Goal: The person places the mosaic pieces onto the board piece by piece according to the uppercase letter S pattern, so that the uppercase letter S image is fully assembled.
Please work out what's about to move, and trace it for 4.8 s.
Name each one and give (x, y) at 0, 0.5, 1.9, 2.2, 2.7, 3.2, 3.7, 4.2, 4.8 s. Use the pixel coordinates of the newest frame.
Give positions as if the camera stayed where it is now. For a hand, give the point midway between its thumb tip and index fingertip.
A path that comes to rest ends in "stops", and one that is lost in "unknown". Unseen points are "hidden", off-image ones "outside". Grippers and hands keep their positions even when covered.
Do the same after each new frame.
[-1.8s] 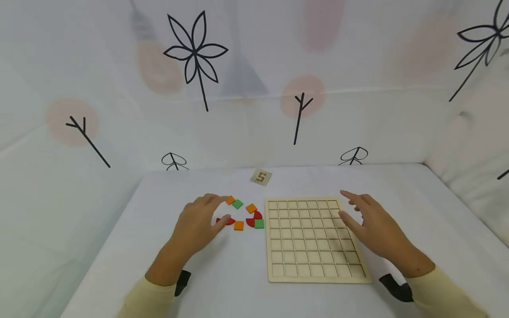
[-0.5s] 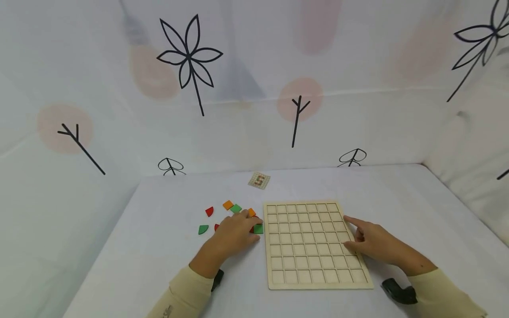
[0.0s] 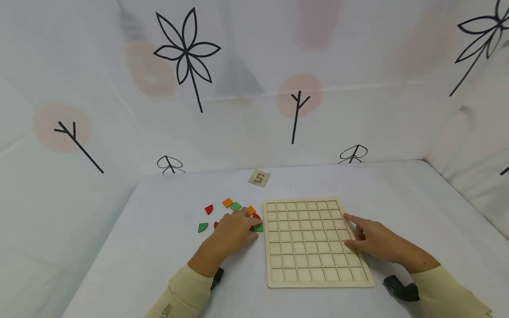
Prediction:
red quarter-circle mosaic piece: (250, 226) (250, 226) (247, 228) (247, 227) (261, 216) (276, 208) (301, 207) (315, 207) (318, 211)
left hand: (267, 232) (262, 229) (256, 231) (256, 232) (270, 217) (285, 206) (306, 204) (321, 207) (324, 211)

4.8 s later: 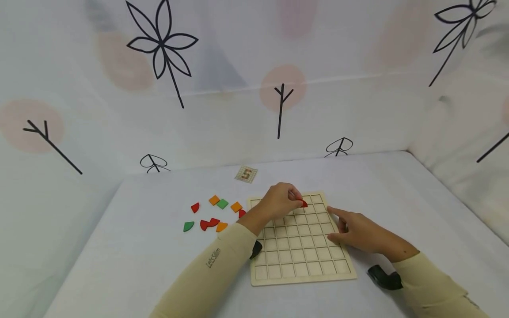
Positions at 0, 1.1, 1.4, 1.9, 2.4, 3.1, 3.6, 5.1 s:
left hand: (310, 204) (308, 206) (306, 207) (305, 207) (306, 209) (304, 206) (279, 189) (227, 181)

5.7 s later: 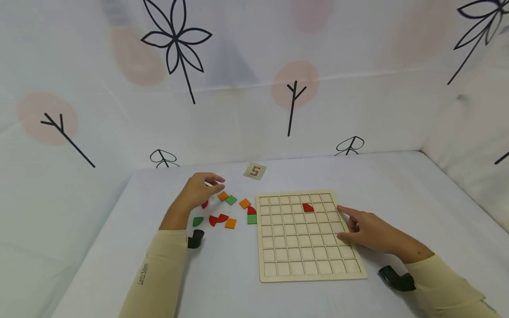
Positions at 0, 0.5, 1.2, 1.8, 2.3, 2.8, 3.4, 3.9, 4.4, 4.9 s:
orange square mosaic piece: (223, 196) (223, 196) (223, 196) (223, 196) (223, 196) (230, 187) (276, 191) (293, 200) (296, 204) (297, 207)
left hand: (231, 184) (225, 188) (227, 192) (231, 197) (230, 199) (238, 191) (284, 194) (302, 204) (304, 207) (306, 208)

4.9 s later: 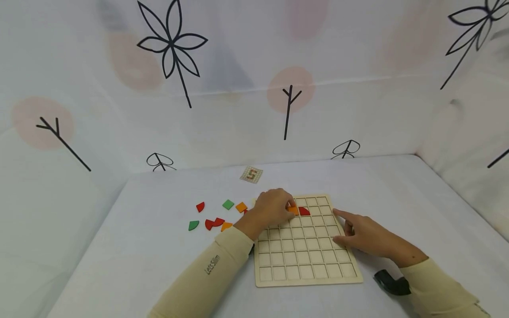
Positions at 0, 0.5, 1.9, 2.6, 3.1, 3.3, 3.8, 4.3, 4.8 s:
left hand: (302, 212) (303, 212) (299, 205) (261, 195) (239, 196) (229, 195) (208, 200) (206, 209) (206, 208)

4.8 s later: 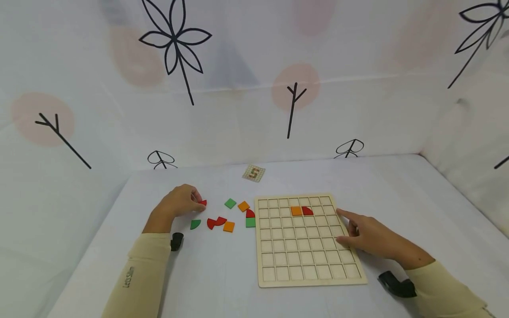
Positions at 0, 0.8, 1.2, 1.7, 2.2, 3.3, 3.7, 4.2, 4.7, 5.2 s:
red quarter-circle mosaic piece: (203, 204) (207, 204) (208, 203) (209, 204) (212, 202) (237, 191) (259, 193) (276, 202) (284, 208) (285, 210)
left hand: (208, 207) (213, 206) (213, 206) (214, 206) (216, 203) (248, 193) (270, 195) (285, 201) (294, 206) (296, 210)

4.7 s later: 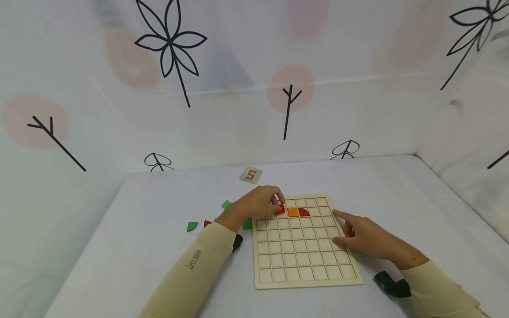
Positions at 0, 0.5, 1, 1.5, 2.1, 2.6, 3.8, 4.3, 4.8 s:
left hand: (290, 208) (292, 211) (293, 212) (293, 215) (292, 214) (286, 205) (235, 199) (234, 208) (234, 208)

